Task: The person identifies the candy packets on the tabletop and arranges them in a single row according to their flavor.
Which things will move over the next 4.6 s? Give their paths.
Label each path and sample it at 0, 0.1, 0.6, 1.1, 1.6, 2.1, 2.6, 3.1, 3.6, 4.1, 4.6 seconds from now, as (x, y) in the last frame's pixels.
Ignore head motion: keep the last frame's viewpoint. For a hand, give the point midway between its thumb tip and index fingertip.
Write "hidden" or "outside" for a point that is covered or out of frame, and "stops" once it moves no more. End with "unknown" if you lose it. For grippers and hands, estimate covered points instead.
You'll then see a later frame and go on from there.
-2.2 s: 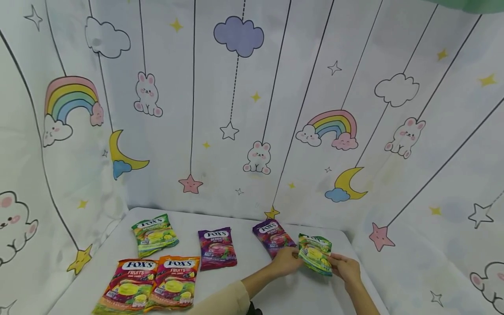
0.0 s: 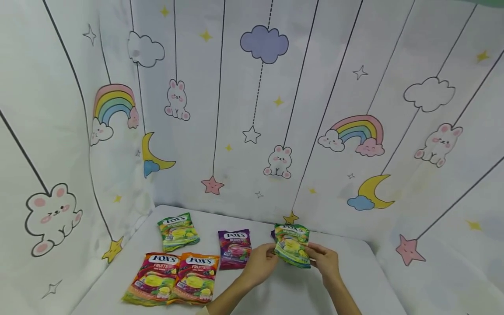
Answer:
green Fox's candy packet: (292, 245) (291, 245) (282, 245) (274, 245) (267, 249) (257, 258) (247, 269) (239, 278) (233, 284) stops
left hand: (279, 251) (276, 251) (268, 253) (261, 255) (254, 261) (244, 271) (236, 284) (229, 293) (223, 297) (222, 300) (220, 301)
right hand: (308, 248) (306, 247) (298, 247) (290, 247) (283, 251) (272, 259) (264, 270) (256, 278) (251, 284) (250, 287) (251, 288)

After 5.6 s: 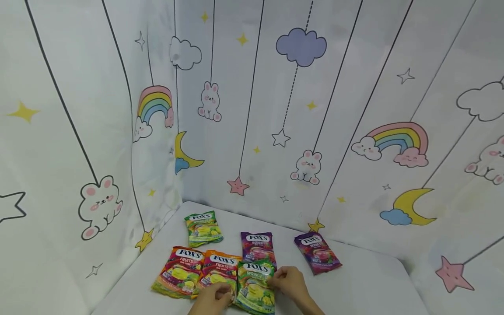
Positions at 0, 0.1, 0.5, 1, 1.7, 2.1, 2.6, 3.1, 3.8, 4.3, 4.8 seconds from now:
left hand: (233, 293) (230, 289) (220, 269) (210, 252) (202, 245) (196, 238) (194, 236) (195, 233) (197, 229) (197, 227) (198, 225)
right hand: (272, 283) (270, 279) (257, 265) (240, 253) (230, 242) (226, 240) (222, 239) (223, 237) (219, 235) (218, 232) (219, 231)

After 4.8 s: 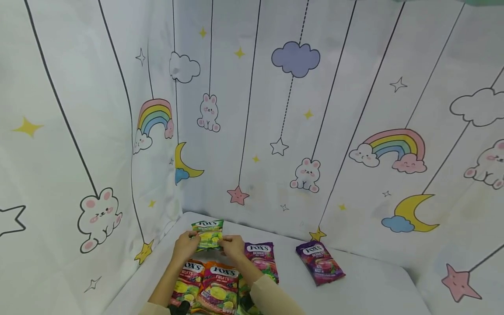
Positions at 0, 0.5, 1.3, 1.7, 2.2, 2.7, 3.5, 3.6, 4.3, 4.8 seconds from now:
green Fox's candy packet: (209, 234) (213, 232) (224, 231) (229, 232) (239, 233) (245, 236) (255, 242) (257, 243) (270, 250) (278, 258)
left hand: (198, 235) (203, 234) (213, 231) (219, 233) (229, 234) (235, 238) (245, 245) (247, 246) (260, 255) (268, 264)
right hand: (219, 240) (224, 240) (234, 238) (241, 239) (251, 240) (258, 244) (270, 251) (271, 253) (285, 262) (292, 271)

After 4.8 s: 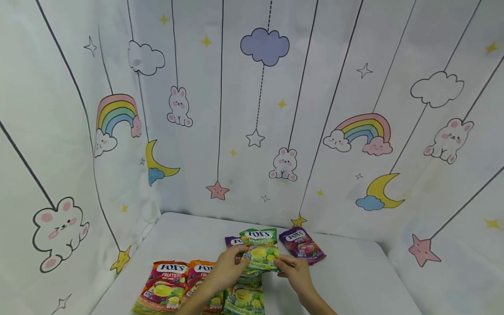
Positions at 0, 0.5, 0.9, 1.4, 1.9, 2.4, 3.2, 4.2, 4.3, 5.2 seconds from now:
green Fox's candy packet: (261, 250) (267, 259) (273, 266) (278, 275) (280, 281) (282, 287) (282, 291) (278, 294) stops
left hand: (252, 257) (259, 265) (264, 273) (269, 283) (273, 291) (275, 297) (276, 302) (269, 297) (267, 293) (254, 260)
right hand: (276, 260) (283, 269) (288, 276) (294, 286) (297, 293) (298, 300) (300, 312) (299, 292) (296, 288) (268, 259)

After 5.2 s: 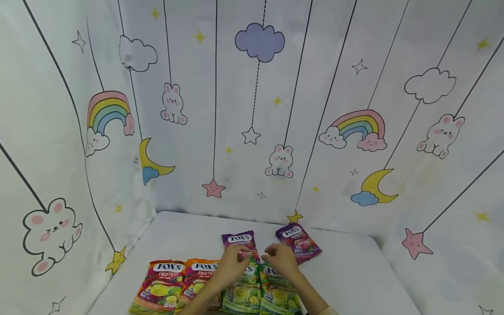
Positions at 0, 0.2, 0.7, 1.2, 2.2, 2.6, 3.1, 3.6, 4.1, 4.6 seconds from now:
purple Fox's berries candy packet: (240, 245) (240, 245) (240, 245) (240, 247) (240, 247) (241, 246) (242, 243) (243, 238) (246, 238) (253, 239)
left hand: (251, 257) (248, 254) (237, 251) (232, 253) (233, 251) (233, 249) (233, 244) (234, 238) (237, 236) (242, 237)
right hand: (265, 256) (259, 251) (253, 249) (254, 251) (254, 253) (256, 251) (256, 247) (257, 241) (260, 239) (267, 240)

